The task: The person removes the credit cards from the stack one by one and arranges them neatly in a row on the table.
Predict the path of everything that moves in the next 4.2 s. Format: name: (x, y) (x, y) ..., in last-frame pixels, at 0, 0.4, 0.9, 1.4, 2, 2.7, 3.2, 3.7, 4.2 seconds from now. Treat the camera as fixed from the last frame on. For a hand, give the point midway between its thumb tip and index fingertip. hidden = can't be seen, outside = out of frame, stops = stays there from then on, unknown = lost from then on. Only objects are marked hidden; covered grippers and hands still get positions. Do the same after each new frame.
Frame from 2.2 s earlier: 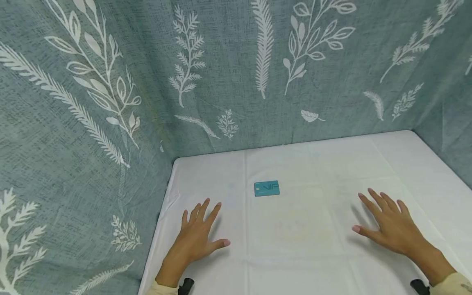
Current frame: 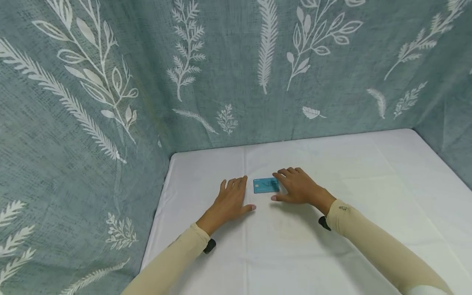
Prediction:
light blue VIP card: (266, 185) (266, 185) (266, 187) (266, 186) (266, 186) (265, 185) (264, 185) (263, 189) (261, 195)
left hand: (242, 191) (247, 189) (248, 186) (248, 187) (250, 186) (249, 185) (247, 185) (246, 188) (242, 194)
right hand: (262, 185) (260, 184) (259, 185) (259, 185) (258, 185) (258, 184) (256, 184) (256, 188) (252, 194)

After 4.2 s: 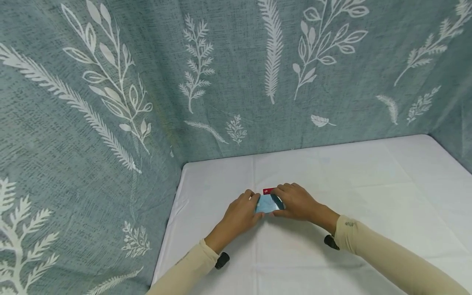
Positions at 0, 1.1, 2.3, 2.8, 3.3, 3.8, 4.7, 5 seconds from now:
light blue VIP card: (270, 203) (260, 221) (249, 229) (246, 231) (242, 232) (238, 235) (235, 233) (235, 231)
left hand: (252, 203) (243, 220) (231, 228) (229, 230) (226, 232) (223, 233) (219, 231) (219, 230)
right hand: (262, 202) (253, 219) (244, 228) (241, 229) (238, 231) (235, 232) (231, 230) (231, 228)

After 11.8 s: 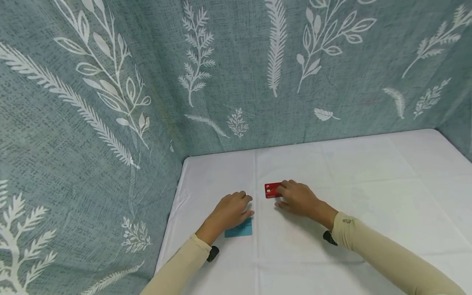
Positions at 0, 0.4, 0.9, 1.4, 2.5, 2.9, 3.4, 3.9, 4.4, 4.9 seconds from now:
left hand: (243, 204) (249, 199) (251, 194) (256, 192) (259, 190) (258, 190) (257, 191) (258, 191) (256, 191) (255, 195)
right hand: (265, 197) (270, 192) (272, 189) (273, 190) (273, 189) (272, 189) (270, 189) stops

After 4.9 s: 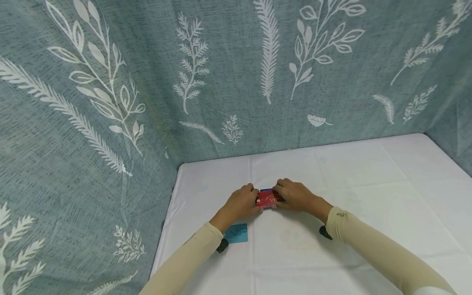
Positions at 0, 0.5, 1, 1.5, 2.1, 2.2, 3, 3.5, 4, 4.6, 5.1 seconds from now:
red VIP card: (269, 199) (266, 203) (266, 205) (266, 208) (267, 209) (267, 210) (267, 213) (266, 217) (264, 219) (264, 223) (264, 225)
left hand: (250, 201) (248, 204) (248, 206) (248, 209) (250, 209) (250, 210) (248, 214) (247, 217) (246, 220) (246, 224) (245, 227)
right hand: (263, 197) (261, 202) (261, 203) (261, 206) (261, 207) (261, 208) (261, 212) (260, 216) (260, 219) (260, 223) (258, 224)

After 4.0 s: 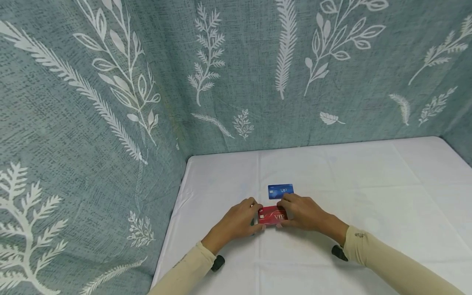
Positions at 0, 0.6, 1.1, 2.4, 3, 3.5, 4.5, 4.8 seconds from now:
red VIP card: (272, 215) (272, 219) (272, 220) (271, 222) stops

